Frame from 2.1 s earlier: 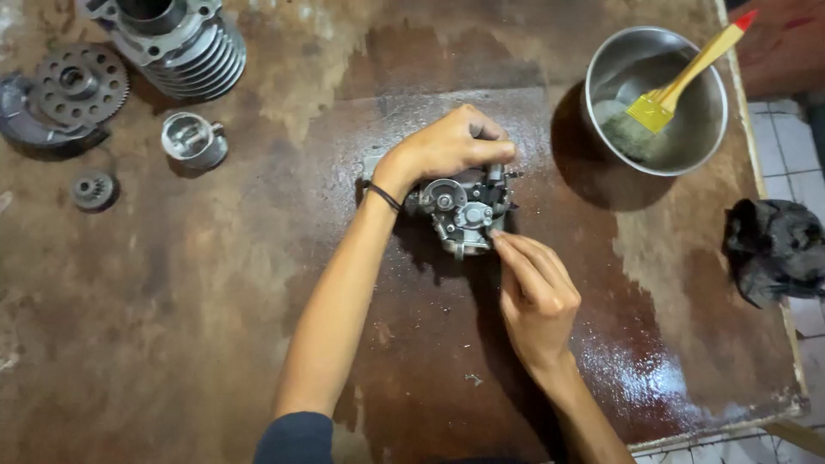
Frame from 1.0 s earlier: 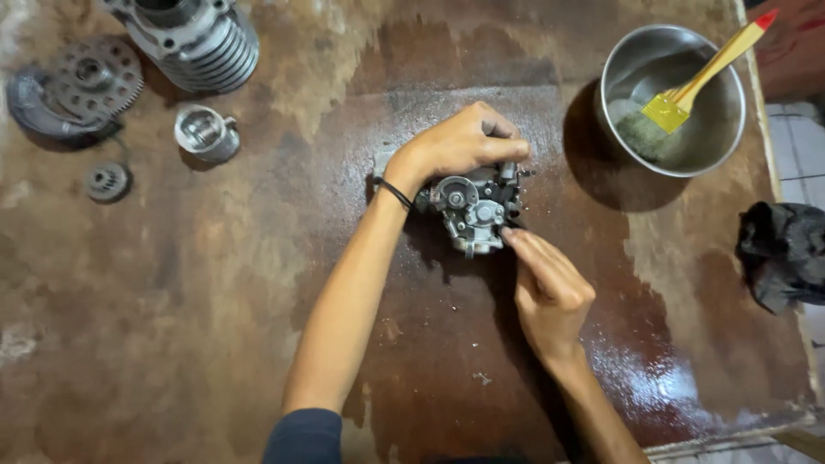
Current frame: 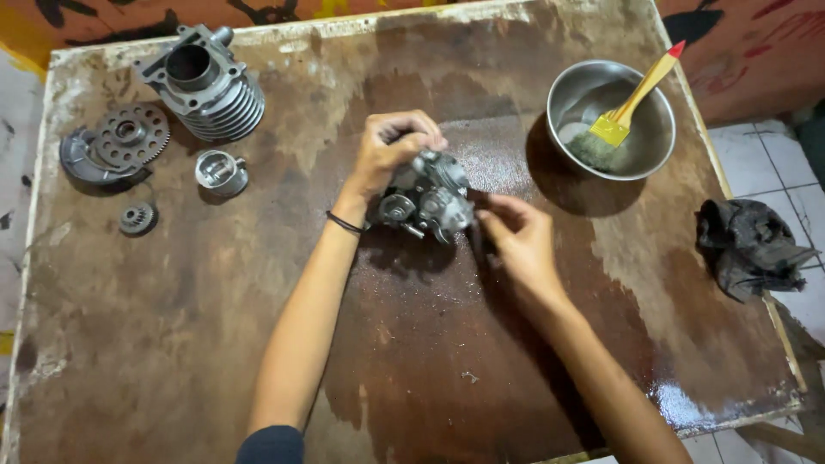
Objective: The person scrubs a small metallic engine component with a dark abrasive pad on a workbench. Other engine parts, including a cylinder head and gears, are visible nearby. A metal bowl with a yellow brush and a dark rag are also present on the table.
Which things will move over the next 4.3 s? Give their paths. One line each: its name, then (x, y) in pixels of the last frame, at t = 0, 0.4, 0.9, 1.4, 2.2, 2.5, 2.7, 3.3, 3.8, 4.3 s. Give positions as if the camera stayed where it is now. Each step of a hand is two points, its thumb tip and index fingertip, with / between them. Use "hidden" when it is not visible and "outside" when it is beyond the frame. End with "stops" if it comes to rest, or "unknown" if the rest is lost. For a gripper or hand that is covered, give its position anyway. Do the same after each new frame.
silver metal carburetor: (423, 197) (345, 186) (355, 203) (405, 212) (450, 228) (438, 224) (443, 229) (458, 229) (454, 220) (454, 221)
dark abrasive pad: (478, 206) (404, 163) (384, 182) (424, 172) (479, 176) (464, 189) (471, 186) (478, 177) (479, 197) (471, 202)
left hand: (425, 141)/(432, 149) (260, 139)/(333, 116) (302, 163)/(346, 154) (356, 181)/(402, 177) (454, 235)/(437, 174) (452, 239)/(436, 179) (458, 242)/(441, 188) (480, 242)/(461, 177) (471, 231)/(461, 178) (467, 227)/(461, 184)
right hand: (485, 217)/(486, 198) (409, 203)/(401, 166) (409, 212)/(377, 194) (455, 210)/(422, 181) (485, 215)/(480, 175) (480, 248)/(457, 202) (485, 230)/(460, 204) (464, 230)/(464, 186) (472, 250)/(466, 211) (459, 253)/(454, 216)

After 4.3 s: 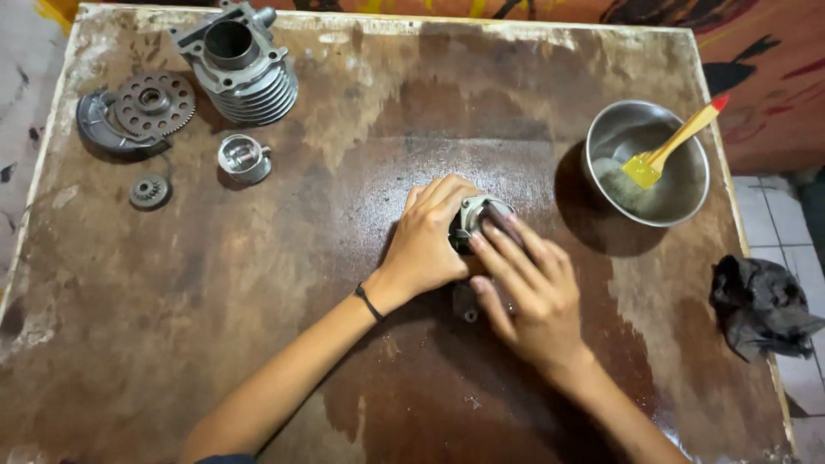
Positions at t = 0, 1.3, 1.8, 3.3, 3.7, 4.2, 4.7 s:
dark abrasive pad: (498, 222) (507, 208) (502, 220) (500, 219) (514, 191) (498, 203) (479, 211)
left hand: (484, 245)/(482, 200) (484, 254)/(481, 199) (492, 255)/(484, 200) (482, 252)/(477, 201) (497, 266)/(481, 201) (486, 255)/(481, 197) (485, 254)/(480, 206)
right hand: (480, 275)/(479, 236) (468, 280)/(495, 217) (473, 291)/(495, 233) (457, 297)/(478, 235) (484, 266)/(497, 207) (472, 270)/(484, 221) (482, 251)/(474, 234)

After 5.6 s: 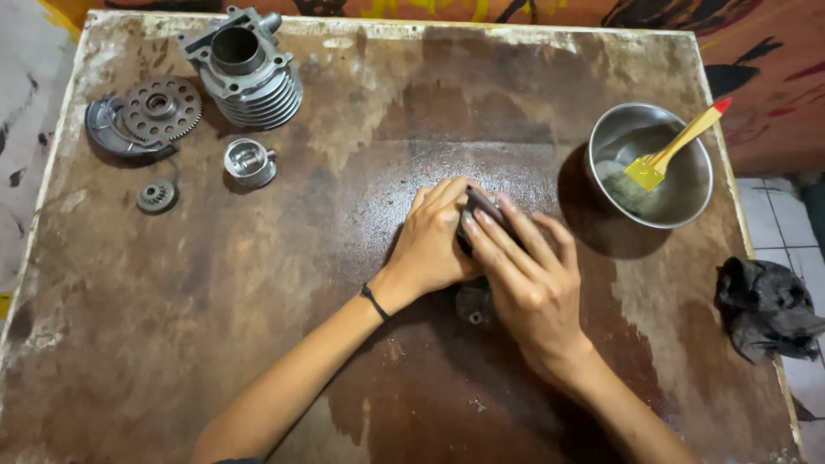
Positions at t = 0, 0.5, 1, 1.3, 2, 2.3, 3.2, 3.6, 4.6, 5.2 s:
silver metal carburetor: (470, 245) (476, 244) (475, 244) (476, 247) (491, 246) (494, 245) (492, 245) (496, 243) (488, 245) (497, 248)
dark abrasive pad: (482, 206) (492, 217) (485, 211) (491, 210) (518, 209) (513, 196) (520, 193) (528, 186) (502, 191) (516, 177)
left hand: (486, 246)/(482, 211) (492, 251)/(487, 203) (496, 253)/(485, 210) (497, 256)/(483, 216) (498, 250)/(494, 197) (506, 257)/(493, 201) (507, 262)/(498, 199) (513, 264)/(498, 200) (500, 254)/(490, 203) (508, 260)/(494, 205)
right hand: (487, 249)/(469, 220) (502, 253)/(481, 230) (494, 250)/(477, 226) (501, 249)/(485, 224) (531, 247)/(507, 217) (528, 242)/(512, 213) (498, 282)/(507, 214) (505, 266)/(514, 205) (500, 264)/(497, 214) (533, 252)/(511, 204)

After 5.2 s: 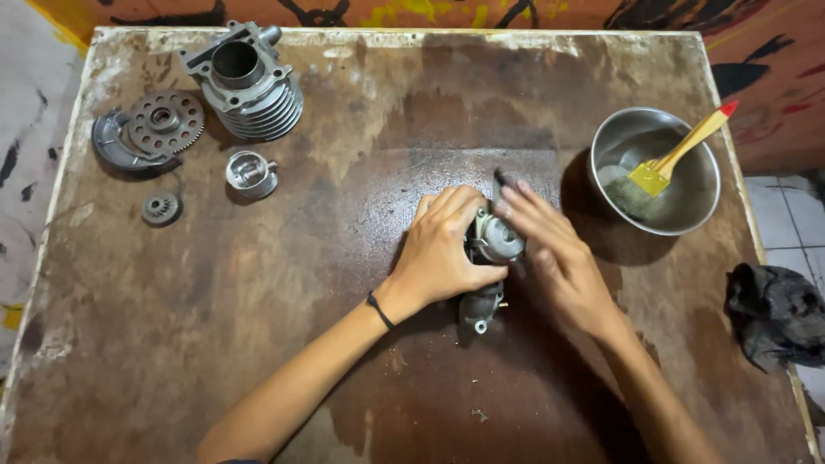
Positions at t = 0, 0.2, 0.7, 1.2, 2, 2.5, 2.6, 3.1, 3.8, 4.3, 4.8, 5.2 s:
silver metal carburetor: (490, 255) (490, 252) (472, 255) (457, 254) stops
dark abrasive pad: (505, 184) (505, 194) (501, 195) (491, 201) (502, 223) (505, 218) (498, 208) (503, 223) (486, 205) (493, 206) (490, 208) (483, 198)
left hand: (502, 267)/(487, 212) (499, 266)/(488, 212) (482, 270)/(472, 214) (472, 267)/(458, 215) stops
right hand: (524, 260)/(502, 211) (560, 251)/(510, 205) (510, 265)/(497, 207) (473, 274)/(483, 214) (467, 298)/(492, 237) (479, 286)/(499, 230) (474, 277)/(494, 222) (475, 298)/(495, 237) (477, 275)/(479, 218) (492, 274)/(489, 221) (491, 281)/(489, 228) (492, 265)/(486, 215)

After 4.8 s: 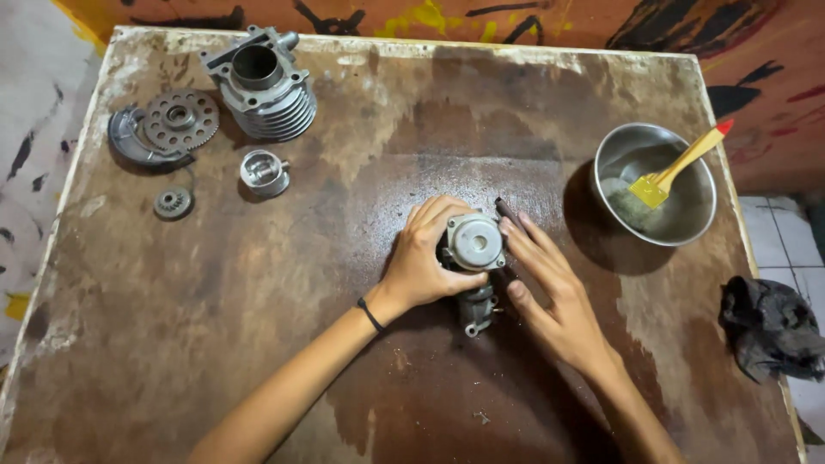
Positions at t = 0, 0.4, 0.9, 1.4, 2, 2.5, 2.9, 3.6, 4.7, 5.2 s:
silver metal carburetor: (474, 258) (476, 259) (482, 261) (485, 263) (483, 261) (466, 262) (482, 258) (511, 252) stops
dark abrasive pad: (507, 213) (500, 203) (489, 190) (494, 192) (517, 215) (490, 207) (530, 231) (565, 238) (548, 239) (538, 267)
left hand: (486, 275)/(474, 219) (486, 273)/(476, 220) (490, 279)/(479, 220) (492, 278)/(482, 223) (490, 278)/(485, 224) (478, 276)/(473, 225) (494, 275)/(484, 220) (525, 267)/(508, 216) stops
right hand: (505, 284)/(504, 233) (507, 268)/(502, 219) (508, 249)/(487, 205) (518, 255)/(493, 208) (517, 287)/(515, 236) (488, 267)/(494, 218) (478, 310)/(524, 251) (488, 309)/(544, 258) (536, 276)/(563, 249) (534, 283)/(525, 248)

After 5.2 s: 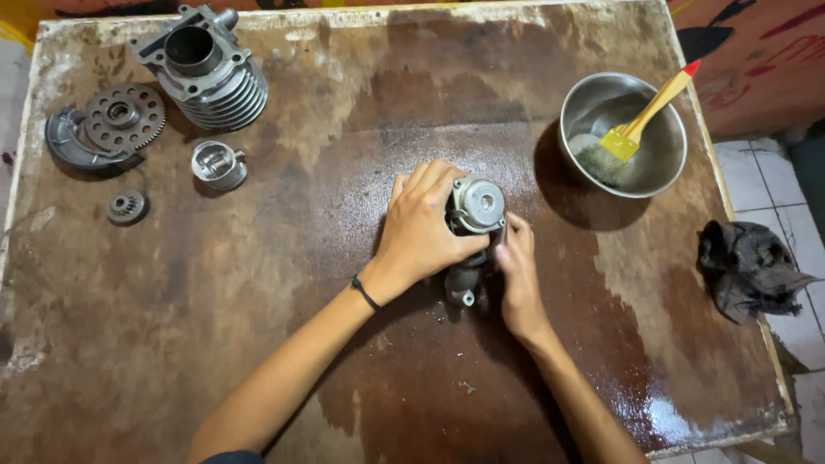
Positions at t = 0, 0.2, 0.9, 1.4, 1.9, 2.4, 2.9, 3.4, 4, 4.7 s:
silver metal carburetor: (474, 226) (474, 227) (474, 225) (473, 224) (483, 221) (503, 218) (506, 217) (504, 215) (494, 215) (451, 226)
dark abrasive pad: (504, 232) (501, 242) (513, 188) (513, 206) (519, 207) (534, 210) (536, 196) (535, 198) (528, 187) (488, 186)
left hand: (484, 237)/(465, 180) (483, 236)/(467, 180) (487, 235)/(467, 180) (487, 238)/(466, 183) (492, 228)/(467, 175) (522, 208)/(495, 172) (513, 193)/(497, 167) (522, 206)/(494, 170) (504, 223)/(487, 175) (462, 241)/(454, 186)
right hand: (501, 249)/(491, 214) (488, 253)/(497, 216) (496, 251)/(514, 193) (496, 272)/(508, 215) (497, 264)/(513, 217) (519, 250)/(531, 215) (535, 226)/(538, 204) (540, 243)/(536, 206) (533, 251)/(528, 195) (501, 260)/(492, 200)

